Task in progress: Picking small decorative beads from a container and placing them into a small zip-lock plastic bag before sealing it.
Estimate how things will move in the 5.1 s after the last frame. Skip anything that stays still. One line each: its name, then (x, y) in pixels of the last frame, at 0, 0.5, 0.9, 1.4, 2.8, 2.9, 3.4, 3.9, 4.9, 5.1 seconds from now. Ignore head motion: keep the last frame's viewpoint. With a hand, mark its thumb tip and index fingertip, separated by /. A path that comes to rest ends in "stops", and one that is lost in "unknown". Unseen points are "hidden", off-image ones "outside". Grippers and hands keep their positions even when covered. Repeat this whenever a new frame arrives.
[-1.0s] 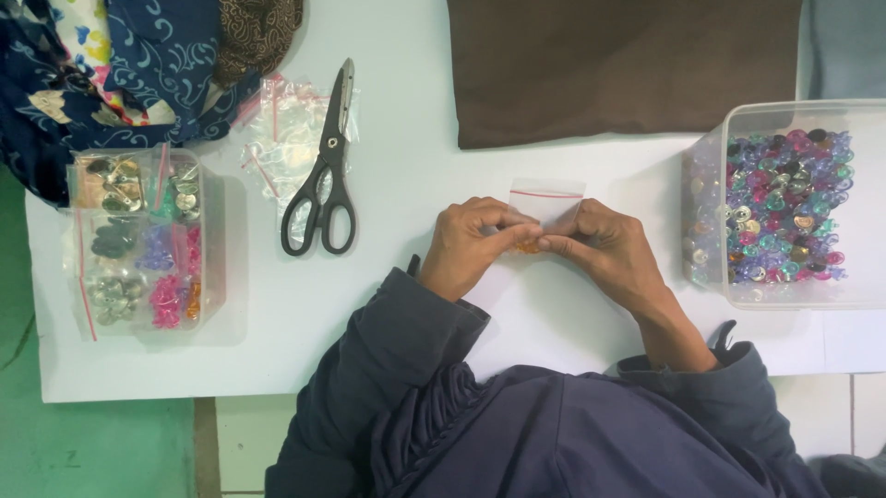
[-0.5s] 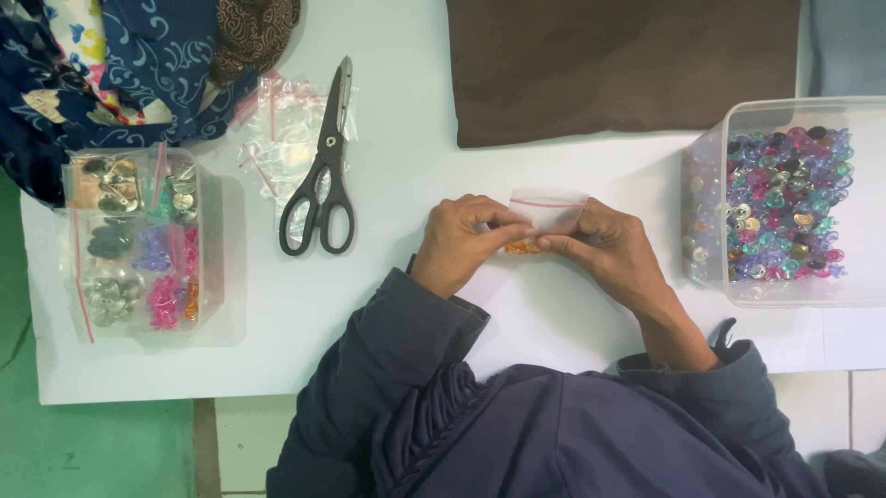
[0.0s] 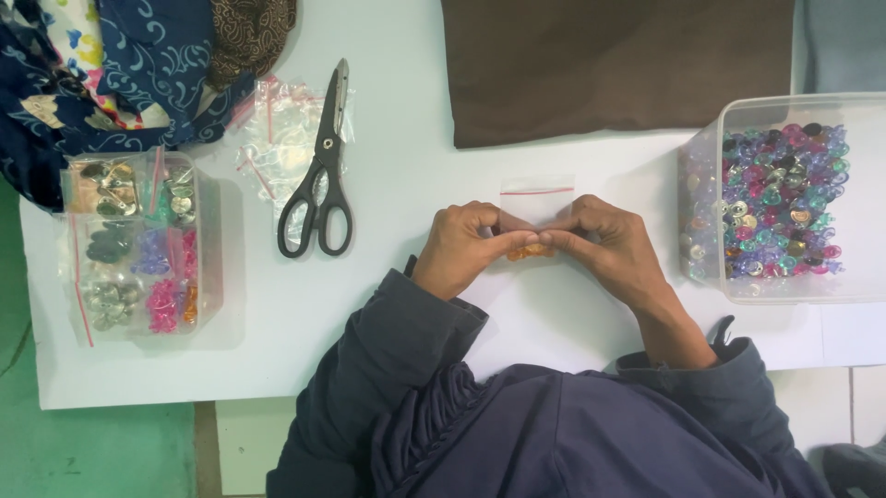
small zip-lock bag of orange beads: (536, 217) (544, 226) (551, 232) (544, 232) (539, 219) (540, 220) (541, 224) (543, 225) (552, 224) (557, 228)
left hand: (538, 241)/(529, 234) (542, 248)/(533, 243) (553, 259)/(541, 253) (540, 228)/(531, 230) (536, 235)/(523, 240) (538, 241)/(525, 244) (527, 220)/(524, 208) (525, 220)/(527, 215) (537, 227)/(535, 223) (537, 230)/(534, 226)
right hand: (539, 236)/(542, 231) (563, 217)/(563, 213) (563, 220)/(565, 213) (556, 225)/(560, 218) (556, 230)/(560, 225) (555, 229)/(559, 222) (564, 227)/(566, 219) (575, 216)/(576, 207) (551, 240)/(558, 208) (537, 250)/(540, 228)

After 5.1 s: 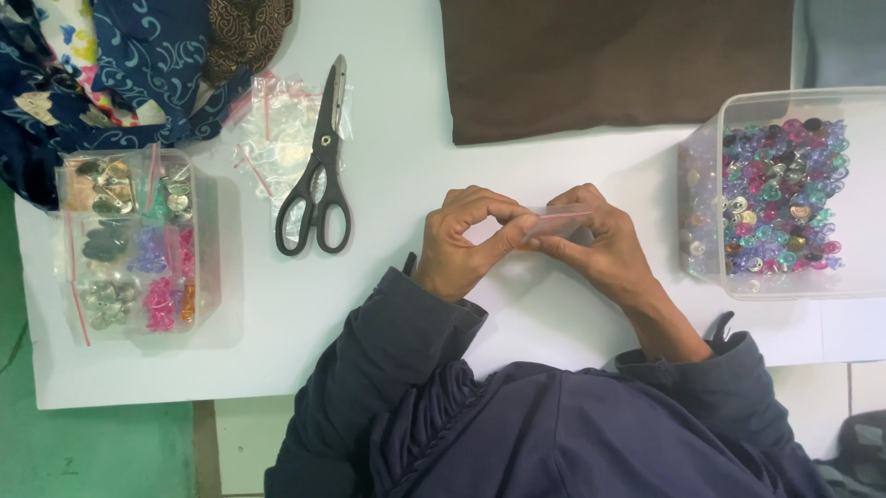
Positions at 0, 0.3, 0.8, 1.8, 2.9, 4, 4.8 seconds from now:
small zip-lock bag of orange beads: (554, 223) (555, 215) (550, 204) (565, 223) (536, 211) (194, 301) (64, 150)
left hand: (534, 225)/(531, 221) (541, 236)/(528, 219) (542, 238)/(537, 223) (554, 255)/(545, 247) (535, 216)/(531, 213) (141, 332)/(138, 333) (11, 154)/(26, 168)
right hand: (534, 245)/(537, 223) (536, 242)/(541, 233) (541, 233)/(547, 226) (574, 206)/(573, 201) (534, 242)/(536, 226) (235, 287)/(229, 250) (85, 141)/(92, 114)

